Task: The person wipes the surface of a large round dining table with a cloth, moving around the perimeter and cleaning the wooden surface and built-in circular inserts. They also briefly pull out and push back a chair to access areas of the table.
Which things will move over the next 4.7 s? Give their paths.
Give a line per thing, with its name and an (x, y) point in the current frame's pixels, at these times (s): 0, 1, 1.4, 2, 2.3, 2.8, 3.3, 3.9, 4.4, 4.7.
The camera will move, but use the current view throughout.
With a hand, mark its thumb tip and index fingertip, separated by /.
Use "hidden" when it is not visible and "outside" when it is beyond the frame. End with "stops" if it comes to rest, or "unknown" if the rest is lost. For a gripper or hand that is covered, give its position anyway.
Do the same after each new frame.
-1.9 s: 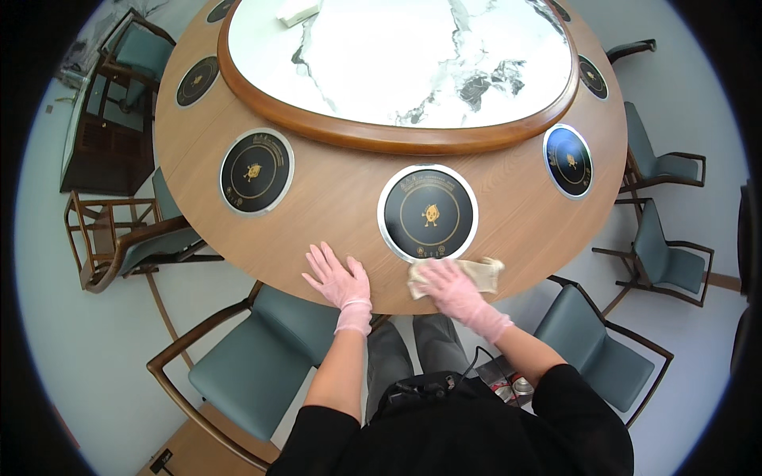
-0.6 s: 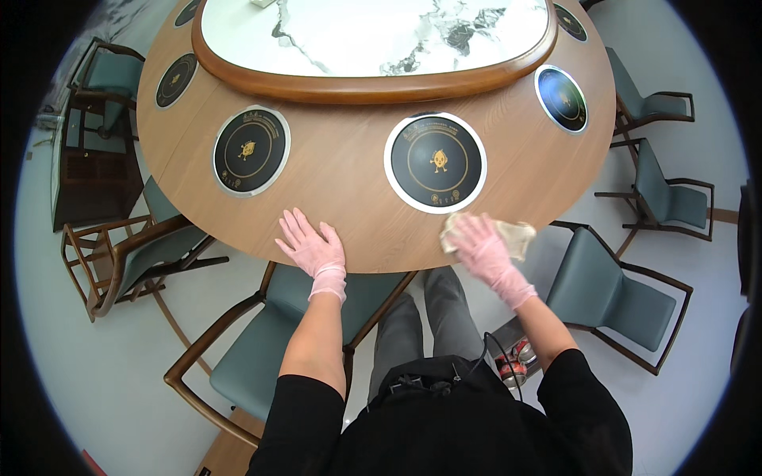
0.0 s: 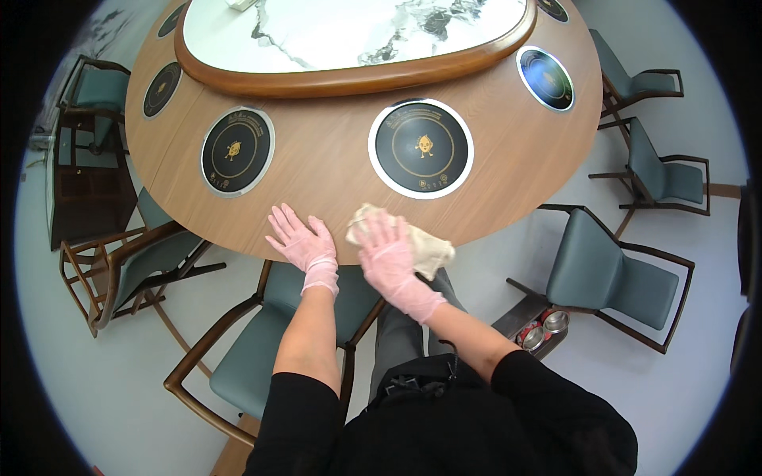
cream wiping cloth: (402, 242) (403, 249) (536, 181) (427, 256) (516, 221) (499, 228) (374, 256) (490, 225) (424, 252) (443, 241)
right hand: (367, 252)/(363, 223) (373, 267)/(362, 245) (524, 190)/(535, 172) (472, 231)/(467, 240) (541, 193)/(534, 192) (531, 199)/(521, 200) (441, 260)/(421, 249) (528, 199)/(514, 201) (473, 229)/(456, 232) (491, 218)/(475, 223)

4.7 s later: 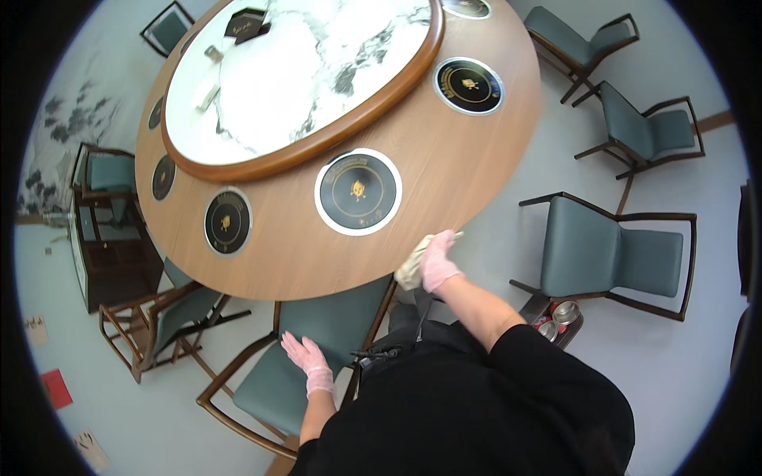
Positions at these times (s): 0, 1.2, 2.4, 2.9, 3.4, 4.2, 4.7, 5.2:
cream wiping cloth: (416, 262) (468, 211) (362, 183) (368, 208) (349, 230) (372, 230) (338, 263) (318, 259)
left hand: (304, 339)/(286, 332) (305, 338)/(289, 330) (368, 373)/(356, 374) (383, 386)/(375, 387) (422, 405)/(415, 407) (422, 409)/(415, 410) (427, 415)/(416, 416) (418, 417)/(411, 418)
right hand: (453, 232)/(445, 239) (484, 195)/(487, 195) (337, 195)/(324, 186) (358, 231)/(336, 227) (338, 253)/(317, 252) (364, 258)/(344, 257) (332, 292)/(313, 291) (306, 284)/(289, 275)

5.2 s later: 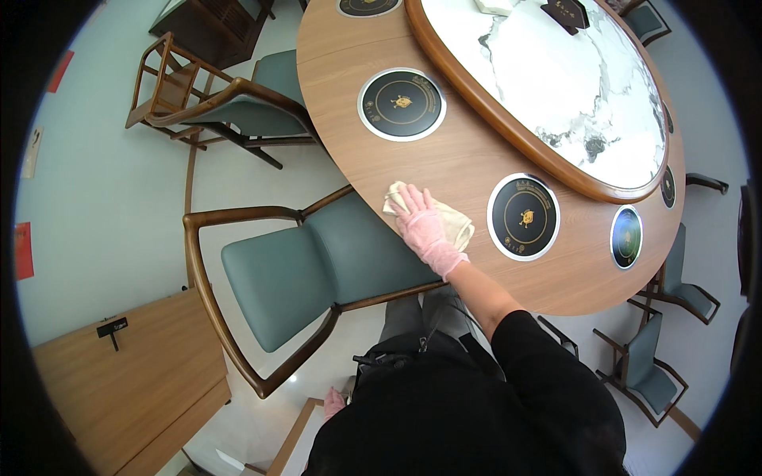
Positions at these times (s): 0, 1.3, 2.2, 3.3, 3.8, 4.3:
cream wiping cloth: (433, 217) (492, 250) (436, 211) (502, 263) (473, 240) (542, 263)
left hand: (339, 390)/(330, 384) (388, 410)/(382, 408) (449, 423)/(441, 422) (442, 417)/(433, 415) (450, 419)/(440, 417) (409, 414)/(396, 408)
right hand: (401, 222)/(395, 199) (485, 286)/(481, 279) (420, 250)/(414, 243) (495, 286)/(491, 282) (470, 277)/(468, 271) (539, 303)/(538, 301)

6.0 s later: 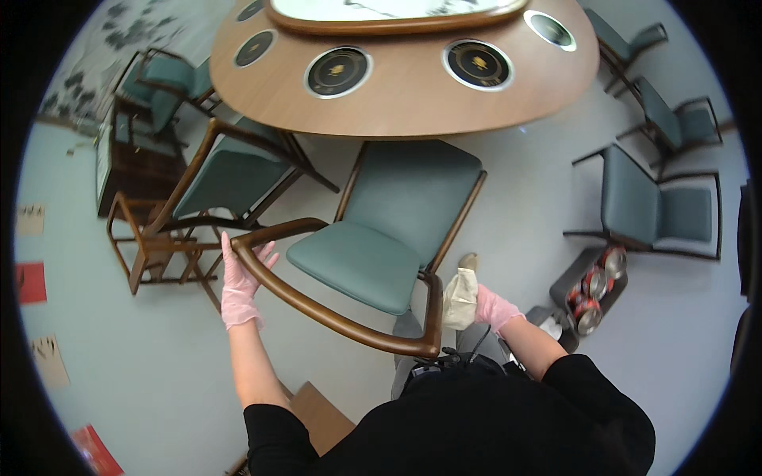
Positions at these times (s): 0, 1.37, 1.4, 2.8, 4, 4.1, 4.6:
cream wiping cloth: (460, 299) (610, 260) (614, 263) (568, 390) (454, 99) (452, 105) (449, 91)
wooden chair with teal cushions: (375, 238) (519, 222) (524, 224) (544, 275) (537, 200) stops
left hand: (225, 234)/(256, 236) (465, 146)/(491, 181) (482, 145)/(506, 179) (512, 272)/(504, 297) (278, 203)/(295, 208) (279, 197)/(295, 202) (296, 129)/(280, 124)
right hand: (456, 279)/(450, 286) (593, 256)/(584, 261) (597, 258)/(587, 261) (582, 379)/(576, 366) (459, 128)/(447, 100) (460, 136)/(453, 105) (441, 101)/(450, 84)

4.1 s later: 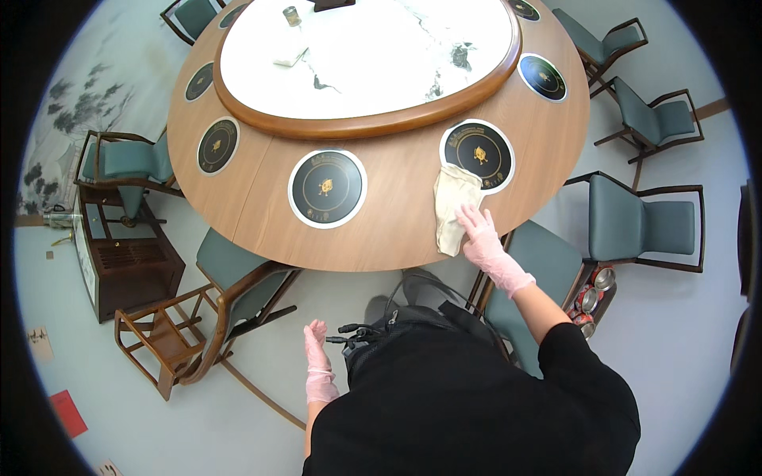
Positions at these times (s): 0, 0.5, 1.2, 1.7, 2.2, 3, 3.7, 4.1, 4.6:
cream wiping cloth: (456, 206) (449, 184) (440, 174) (390, 158) (420, 146) (395, 148) (381, 150) (392, 177) (375, 168)
left hand: (303, 324)/(316, 317) (295, 244)/(276, 238) (294, 240)/(272, 238) unknown
right hand: (466, 240)/(457, 208) (442, 196)/(449, 175) (442, 193)/(432, 175) (392, 182)/(387, 162) (410, 162)/(412, 144) (392, 160)/(394, 144) (381, 163)/(381, 148) (397, 192)/(391, 177) (381, 190)/(375, 174)

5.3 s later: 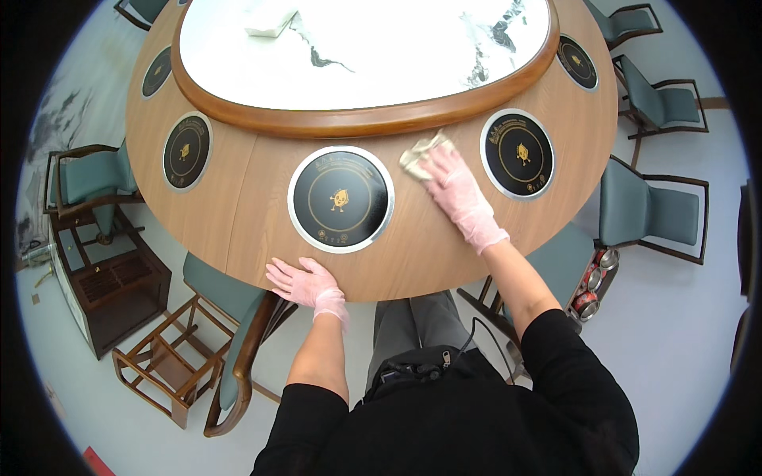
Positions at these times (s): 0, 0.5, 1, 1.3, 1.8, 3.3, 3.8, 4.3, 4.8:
cream wiping cloth: (425, 157) (436, 214) (402, 255) (435, 204) (403, 251) (503, 224) (386, 246) (402, 161) (362, 268)
right hand: (428, 185)/(422, 166) (454, 229)/(433, 218) (406, 272)/(397, 260) (442, 229)/(431, 213) (406, 270)/(392, 259) (486, 242)/(496, 222) (389, 273)/(382, 253) (400, 170)/(393, 148) (367, 287)/(348, 273)

